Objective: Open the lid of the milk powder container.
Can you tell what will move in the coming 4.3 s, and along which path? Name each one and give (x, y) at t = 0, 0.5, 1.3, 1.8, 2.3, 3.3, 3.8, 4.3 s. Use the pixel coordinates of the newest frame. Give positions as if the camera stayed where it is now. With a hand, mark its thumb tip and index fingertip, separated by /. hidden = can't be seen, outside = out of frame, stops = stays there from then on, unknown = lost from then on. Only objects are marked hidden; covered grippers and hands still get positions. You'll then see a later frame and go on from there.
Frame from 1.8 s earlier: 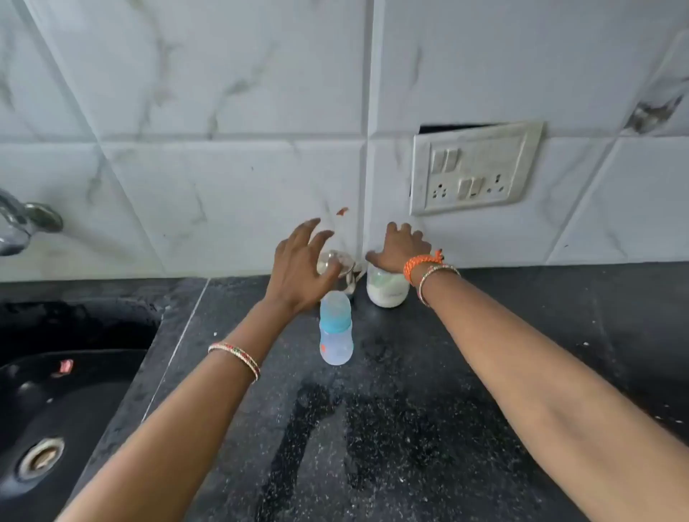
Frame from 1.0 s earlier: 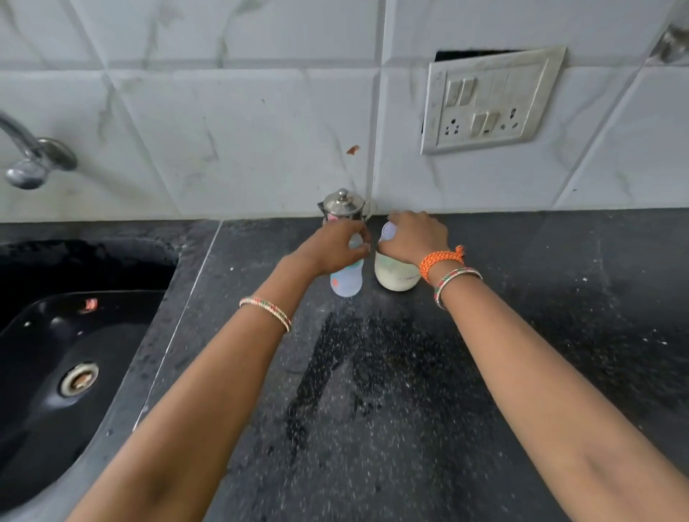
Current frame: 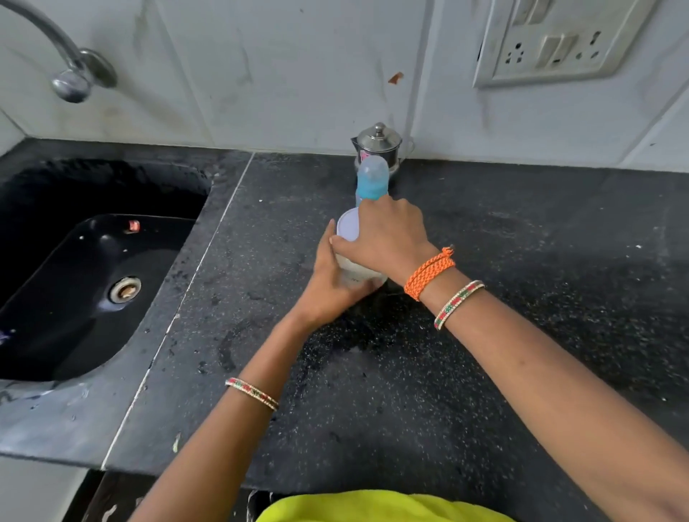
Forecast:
clear jar of milk powder: (361, 269) (371, 282) (369, 293) (372, 301) (370, 298) hidden hidden (370, 290)
round lavender jar lid: (351, 225) (359, 237) (357, 266) (356, 257) (361, 262) hidden hidden (359, 258)
left hand: (379, 285)/(344, 228) (381, 287)/(368, 229) (379, 297)/(370, 243) (385, 293)/(359, 240) (387, 290)/(367, 242) unknown
right hand: (330, 230)/(361, 217) (338, 247)/(373, 225) (345, 274)/(349, 231) (333, 254)/(357, 225) (344, 270)/(360, 234) unknown

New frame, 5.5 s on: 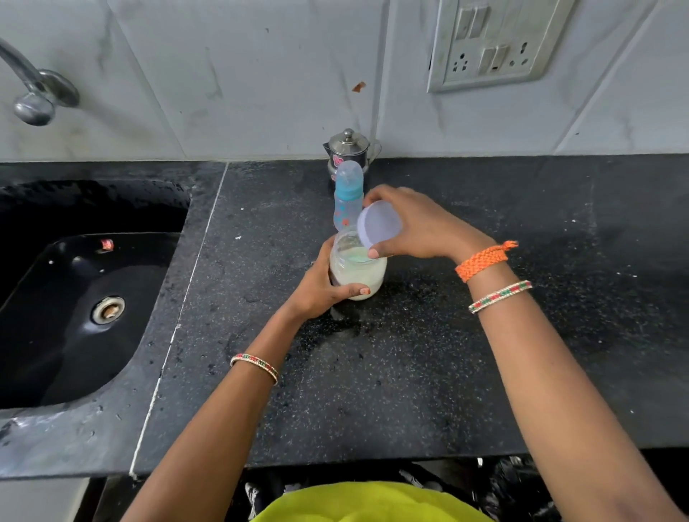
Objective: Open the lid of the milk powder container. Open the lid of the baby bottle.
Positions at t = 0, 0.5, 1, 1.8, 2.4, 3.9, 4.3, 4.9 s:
clear jar of milk powder: (357, 269) (393, 252) stops
round lavender jar lid: (380, 225) (433, 269) (430, 275) stops
translucent baby bottle: (348, 213) (348, 213) (348, 213) (304, 291) (307, 293) (304, 293) (305, 297) (305, 299)
clear dome bottle cap: (349, 173) (349, 173) (349, 173) (291, 250) (292, 254) (320, 244) stops
blue bottle ring with nipple: (349, 190) (349, 190) (349, 190) (297, 270) (303, 272) (301, 257) (302, 265) (302, 263)
left hand: (365, 293)/(346, 241) (402, 281)/(378, 230) (325, 249)/(332, 225) (322, 286)/(312, 263) (320, 292)/(314, 264) (322, 292)/(314, 260) (315, 306)/(317, 281) (313, 309)/(318, 287)
right hand: (369, 254)/(365, 203) (430, 300)/(427, 279) (361, 184)/(369, 158) (298, 261)/(280, 238) (293, 267)/(284, 242) (286, 274)/(304, 248) (304, 286)/(290, 259) (280, 275)/(304, 235)

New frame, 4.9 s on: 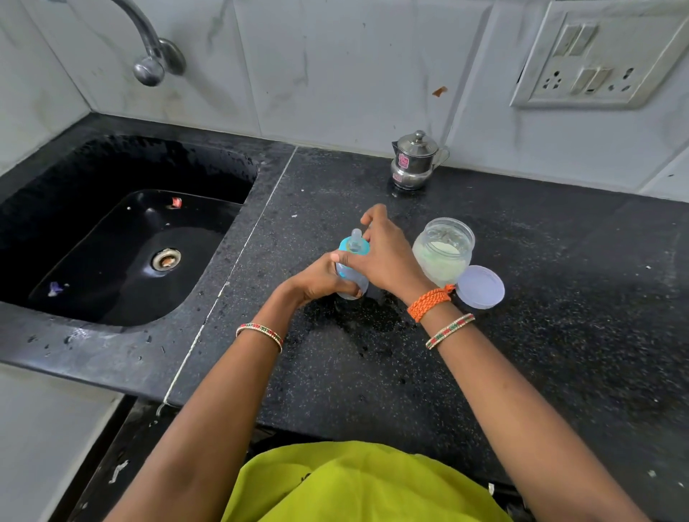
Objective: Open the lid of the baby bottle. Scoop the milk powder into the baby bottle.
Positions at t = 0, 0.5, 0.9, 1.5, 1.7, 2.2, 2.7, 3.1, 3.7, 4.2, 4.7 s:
translucent baby bottle: (351, 281) (349, 283) (350, 284) (354, 267) (355, 263) (361, 272) stops
blue bottle ring with nipple: (354, 246) (353, 247) (355, 247) (391, 292) stops
light green measuring scoop: hidden hidden hidden hidden hidden hidden (451, 228) (452, 240) (455, 241) (464, 242) (456, 243)
left hand: (354, 294)/(363, 275) (358, 294)/(368, 269) (361, 293)/(367, 264) (370, 291)/(363, 252) (371, 287)/(356, 241) (357, 201)/(353, 181) (407, 205)/(419, 197) (425, 223)/(429, 217) (408, 218)/(430, 213) (375, 220)/(395, 205) (352, 238)/(368, 222)
right hand: (331, 253)/(361, 221) (334, 258)/(363, 224) (337, 253)/(364, 228) (384, 300)/(394, 280) (378, 302)/(403, 270) (453, 236)/(466, 235) (468, 222)/(467, 216) (468, 234)/(467, 230) (461, 238)/(470, 260) (491, 238)/(484, 240) (485, 243)/(481, 242)

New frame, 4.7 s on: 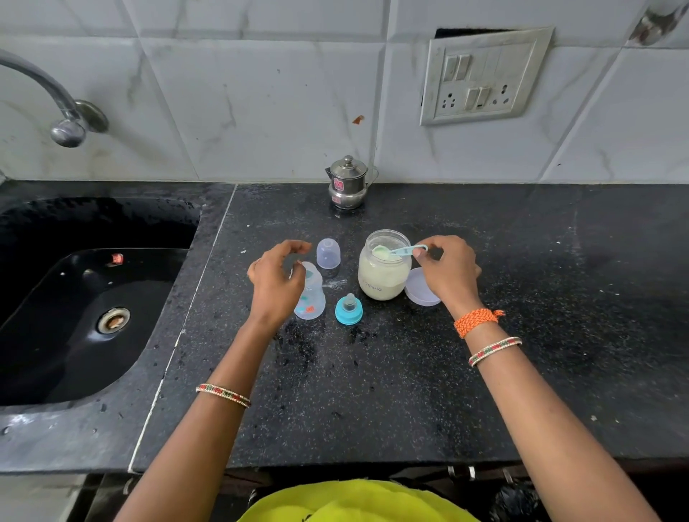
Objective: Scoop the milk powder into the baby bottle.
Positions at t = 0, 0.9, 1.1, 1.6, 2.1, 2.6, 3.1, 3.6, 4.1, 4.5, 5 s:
light green measuring scoop: (394, 252) (377, 233) (334, 250) (320, 263) (317, 271) (316, 264) (319, 267) (320, 268) (323, 266) (321, 274) (321, 271)
left hand: (299, 264)/(311, 247) (301, 288)/(287, 271) (317, 309)/(293, 276) (320, 310)/(299, 278) (318, 307)/(302, 292) (317, 308)/(302, 286) stops
right hand: (418, 247)/(415, 248) (401, 229)/(393, 240) (359, 240)/(357, 244) (337, 258)/(332, 255) (341, 272)/(328, 265) (341, 267)/(333, 259) (346, 272)/(337, 266) (350, 276)/(340, 267) (338, 282)/(333, 263) (340, 278)/(334, 290) (340, 276)/(340, 287)

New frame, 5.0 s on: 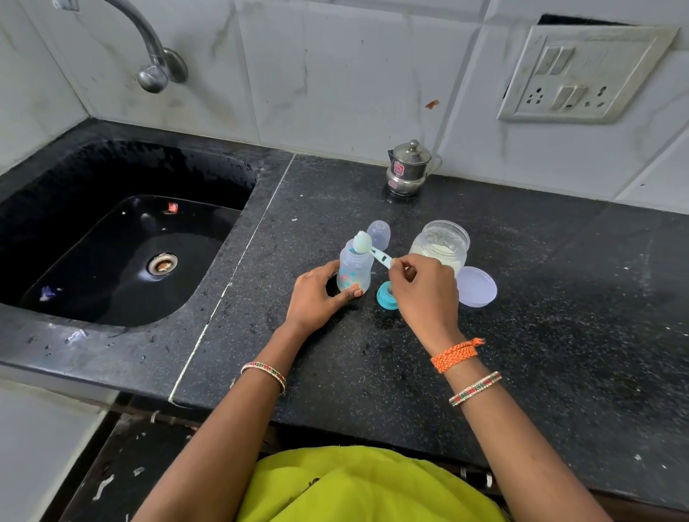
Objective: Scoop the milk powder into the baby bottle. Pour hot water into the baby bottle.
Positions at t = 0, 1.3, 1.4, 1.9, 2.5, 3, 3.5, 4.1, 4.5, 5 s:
translucent baby bottle: (355, 270) (355, 269) (355, 269) (355, 269) (355, 269) (356, 268) (364, 243) (365, 215) (367, 212) (370, 213)
light green measuring scoop: (374, 251) hidden hidden (436, 256) (436, 256) hidden hidden hidden hidden hidden
small lidded steel pot: (409, 168) (409, 168) (409, 168) (408, 164) (418, 126) (420, 207) (432, 220) (442, 174) (445, 169) (450, 161)
left hand: (361, 288)/(348, 260) (393, 208)/(355, 146) (398, 195)/(369, 143) (380, 170)/(375, 164) (369, 164)/(366, 155) (383, 263)/(363, 221) (383, 254)/(361, 225) (382, 224)/(365, 193) (383, 222)/(366, 192) (388, 222)/(369, 195)
right hand: (395, 258)/(392, 269) (466, 200)/(459, 204) (471, 188)/(463, 182) (423, 167)/(431, 167) (446, 122)/(456, 121) (450, 182)/(456, 181) (460, 184)/(463, 183) (462, 124)/(464, 118) (457, 113)/(460, 111) (463, 105)/(465, 101)

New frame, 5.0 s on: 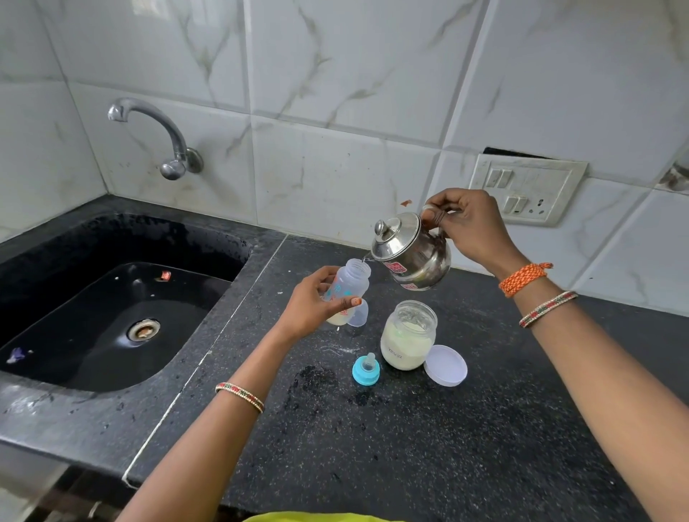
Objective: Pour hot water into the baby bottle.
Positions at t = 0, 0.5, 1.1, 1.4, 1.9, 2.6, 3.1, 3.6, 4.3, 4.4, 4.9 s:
translucent baby bottle: (348, 291) (344, 290) (343, 287) (343, 283) (342, 282) (340, 284) (335, 281) (334, 281) (333, 283) (334, 283) (329, 279)
small lidded steel pot: (411, 252) (405, 249) (406, 242) (405, 240) (406, 234) (406, 231) (403, 224) (402, 221) (398, 217) stops
left hand: (362, 300)/(347, 275) (357, 298)/(344, 274) (356, 295)/(343, 271) (356, 294)/(344, 267) (356, 292)/(346, 265) (350, 295)/(341, 268) (349, 291)/(338, 264) (345, 289)/(336, 265) (338, 288)/(334, 267) stops
right hand: (420, 211)/(422, 208) (414, 208)/(416, 205) (414, 200)/(415, 197) (412, 198)/(412, 195) (411, 194)/(413, 191) (409, 189)/(408, 185) (408, 182)/(406, 177) (405, 177)/(404, 173) (401, 172)/(400, 170) (403, 172)/(400, 171) (397, 174)/(396, 173)

